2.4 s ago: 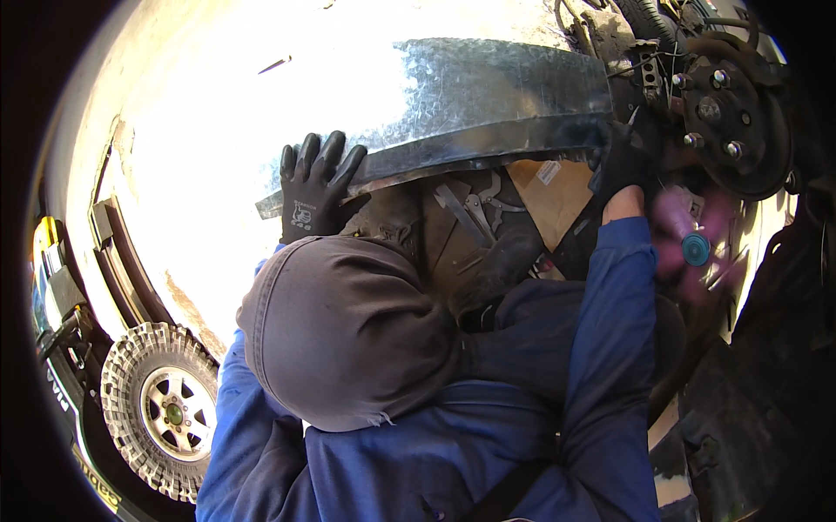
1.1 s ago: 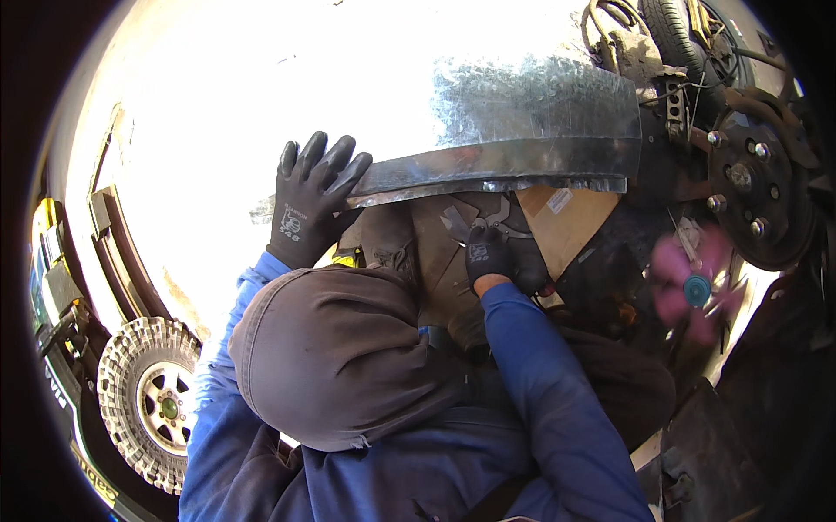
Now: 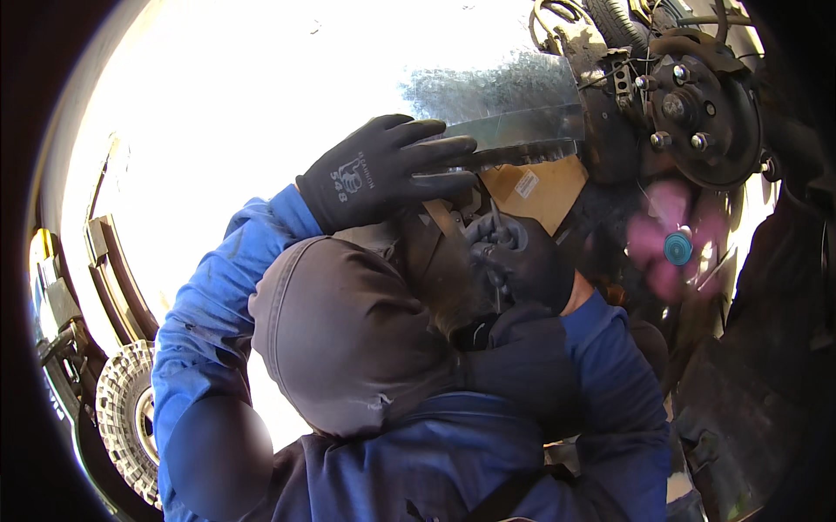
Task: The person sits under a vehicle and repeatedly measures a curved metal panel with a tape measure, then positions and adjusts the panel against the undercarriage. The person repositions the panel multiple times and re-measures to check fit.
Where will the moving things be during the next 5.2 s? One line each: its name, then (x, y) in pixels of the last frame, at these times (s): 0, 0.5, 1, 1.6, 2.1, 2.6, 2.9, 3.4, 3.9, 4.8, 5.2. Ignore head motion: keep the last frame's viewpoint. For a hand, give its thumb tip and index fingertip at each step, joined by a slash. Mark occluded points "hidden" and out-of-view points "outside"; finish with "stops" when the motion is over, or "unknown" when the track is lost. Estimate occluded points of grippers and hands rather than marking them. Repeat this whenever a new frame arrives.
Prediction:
curved galvanized metal panel: (425, 111) (425, 111) (425, 111) (448, 104) (447, 99) (450, 90) (449, 90) (447, 93) (451, 94) (435, 104) (439, 103)
steel try square: (455, 235) (468, 155) (460, 128) (471, 111) (471, 108) (467, 105) (466, 105) (465, 108) (472, 113) stops
blue-handled scriber: (496, 219) (507, 195) (515, 175) (520, 164) (519, 165) (513, 162) (513, 160) (513, 160) (529, 161) (501, 127) (511, 134)
left hand: (410, 194)/(461, 173) (396, 120)/(406, 120) (447, 135)/(438, 42) (454, 187)/(478, 133) (451, 179)/(474, 134) (448, 180)/(478, 137) (447, 176)/(472, 138) (453, 176)/(475, 134) (454, 171)/(477, 134) (466, 164)/(482, 133) (468, 167)/(483, 133)
right hand: (483, 253)/(472, 245) (507, 207)/(501, 187) (482, 174)/(478, 173) (483, 160)/(485, 164) (485, 159)/(485, 160) (480, 158)/(481, 162) (480, 157)/(482, 162) (480, 158)/(480, 163) (498, 159)/(502, 158) (504, 142)/(513, 136) (510, 146)/(519, 142)

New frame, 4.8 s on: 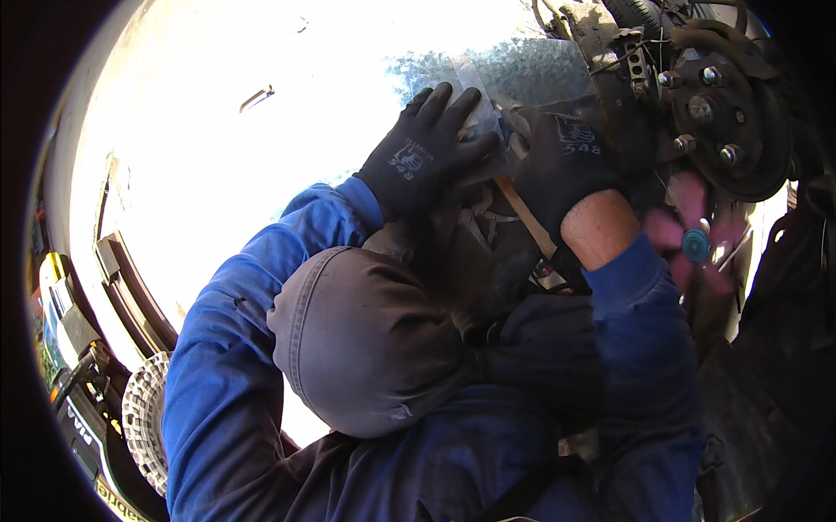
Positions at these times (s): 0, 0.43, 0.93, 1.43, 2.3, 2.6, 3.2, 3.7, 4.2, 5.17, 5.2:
curved galvanized metal panel: (438, 104) (441, 104) (441, 98) (442, 96) (442, 105) (437, 107) (379, 142) (379, 142) (379, 142) (409, 116) (411, 115)
steel try square: (483, 111) (485, 113) (482, 114) (478, 112) (474, 108) (513, 107) (555, 146) (416, 198) (416, 222) (534, 152) (536, 128)
blue-handled scriber: (511, 127) (522, 134) (565, 158) (526, 163) (519, 160) (548, 146) (577, 197) hidden hidden (624, 154) (625, 153)
left hand: (474, 168)/(491, 134) (477, 170)/(492, 133) (475, 169)/(490, 133) (464, 171)/(490, 132) (470, 182)/(492, 136) (439, 174)/(449, 109) (331, 300)/(319, 287) (341, 319)/(333, 311) (267, 259)/(262, 252) (238, 186)/(245, 183) (237, 185)/(244, 183)
right hand: (515, 145)/(524, 135) (521, 150)/(531, 142) (558, 191)/(567, 164) (525, 186)/(534, 161) (494, 170)/(503, 170) (511, 145)/(517, 163) (543, 199)/(537, 199) (466, 239)/(471, 228) (457, 246)/(461, 242) (580, 177)/(577, 158) (595, 166)/(588, 150)

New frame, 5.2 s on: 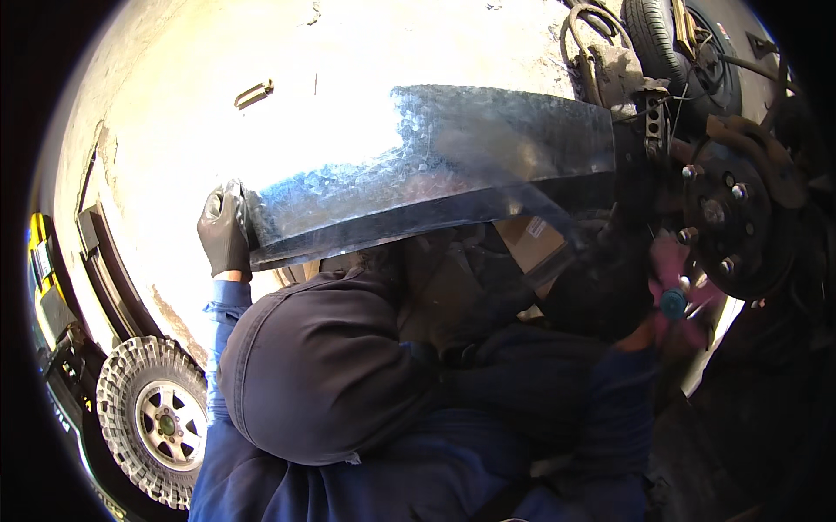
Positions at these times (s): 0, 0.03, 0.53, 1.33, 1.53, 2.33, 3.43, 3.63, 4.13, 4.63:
curved galvanized metal panel: (425, 163) (427, 163) (423, 161) (408, 173) (410, 172) (394, 171) (395, 173) (396, 172) (395, 172) (415, 172)
steel try square: (538, 202) (545, 178) (552, 185) (550, 207) (550, 208) (588, 176) (477, 196) stops
blue-handled scriber: (626, 221) (627, 220) (619, 207) hidden hidden (664, 221) hidden hidden (574, 208) (564, 208)
left hand: (228, 187)/(235, 183) (227, 187)/(234, 183) (223, 168)/(223, 163) (375, 228)/(365, 156) (374, 224)/(367, 157) (381, 226)/(373, 172) (374, 224)/(403, 184) (375, 223)/(402, 182) (376, 226)/(400, 185) (365, 223)/(390, 182)
right hand: (579, 237)/(579, 215) (595, 228)/(591, 209) (595, 222)/(591, 214) (589, 247)/(584, 241) (585, 251)/(582, 242) (646, 225)/(624, 216) (543, 221)/(541, 202) (543, 224)/(541, 206) (541, 222)/(541, 203) (531, 229)/(539, 215)

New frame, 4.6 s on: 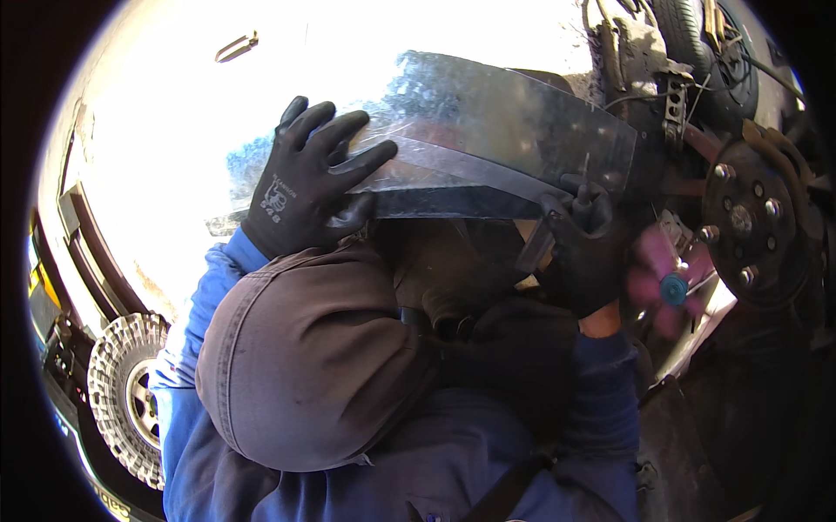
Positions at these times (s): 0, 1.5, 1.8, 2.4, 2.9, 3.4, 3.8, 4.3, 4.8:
curved galvanized metal panel: (418, 137) (444, 135) (415, 136) (385, 136) (376, 134) (366, 140) (415, 136) (411, 133) (392, 136)
blue-handled scriber: (583, 189) (574, 190) (577, 193) (586, 191) (593, 190) (593, 189) (578, 181) (569, 174) (579, 184)
left hand: (358, 195)/(389, 149) (347, 191)/(379, 145) (356, 193)/(386, 147) (381, 203)/(401, 148) (386, 201)/(403, 149) (385, 196)/(401, 146) (379, 201)/(392, 142) (379, 201)/(391, 142) (388, 208)/(403, 143)
right hand: (545, 209)/(554, 194) (540, 203)/(554, 197) (545, 204)/(555, 197) (554, 206)/(563, 199) (562, 204)/(570, 197) (563, 202)/(571, 194) (547, 201)/(557, 197) (540, 196)/(550, 195) (551, 193)/(560, 189)

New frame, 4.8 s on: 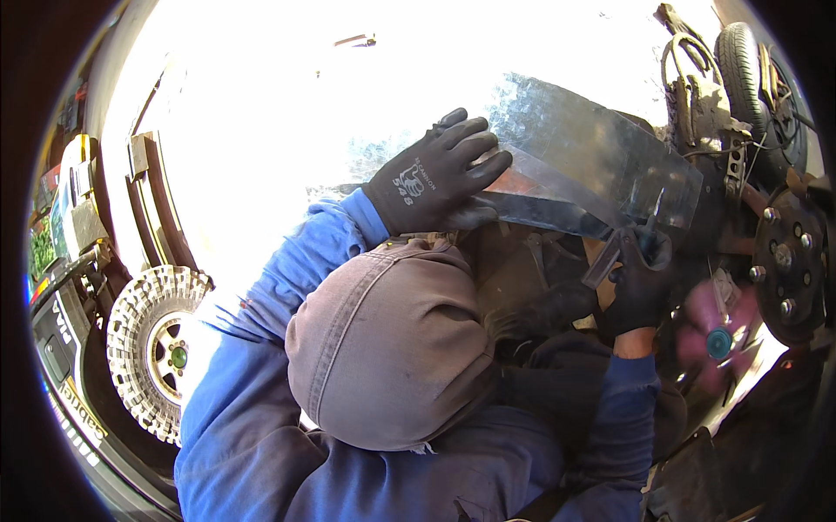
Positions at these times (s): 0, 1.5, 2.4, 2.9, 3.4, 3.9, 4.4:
curved galvanized metal panel: (503, 150) (494, 146) (546, 158) (562, 165) (537, 155) (524, 152) (521, 151)
steel try square: (572, 191) (574, 191) (590, 191) (593, 187) (589, 186) (594, 191) (593, 192)
blue-handled scriber: (650, 224) (654, 224) (635, 196) (633, 182) (629, 180) (633, 198) (630, 191)
left hand: (486, 215)/(513, 157) (485, 217)/(510, 155) (486, 219)/(541, 175) (525, 232)/(566, 170) (520, 216)/(567, 166) stops
right hand: (626, 230)/(634, 228) (628, 232)/(637, 229) (614, 210)/(624, 213) (613, 199)/(630, 199) (614, 202)/(632, 194) (648, 225)/(654, 197) (636, 213)/(651, 184)

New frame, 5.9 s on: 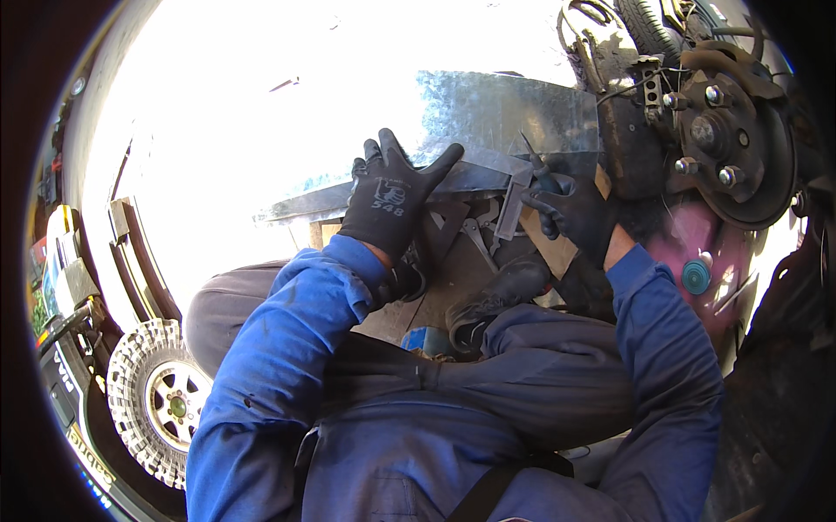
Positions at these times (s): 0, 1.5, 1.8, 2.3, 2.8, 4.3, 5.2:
curved galvanized metal panel: (428, 133) (419, 139) (418, 135) (421, 132) (413, 136) (445, 138) (443, 140)
steel try square: (494, 161) (496, 162) (494, 197) (510, 213) (508, 210) (495, 211) (495, 211)
blue-handled scriber: (539, 167) (544, 174) (550, 216) (563, 219) (543, 223) (529, 145) (525, 121)
left hand: (400, 188)/(456, 142) (418, 182)/(458, 141) (411, 186)/(437, 123) (385, 181)/(406, 125) (317, 159)/(339, 93) (415, 180)/(416, 97) (422, 170)/(414, 91)
right hand: (523, 194)/(531, 200) (527, 193)/(533, 199) (544, 237)/(545, 234) (559, 241)/(571, 233) (547, 230)/(556, 221) (537, 155)/(528, 138) (505, 137)/(514, 115)

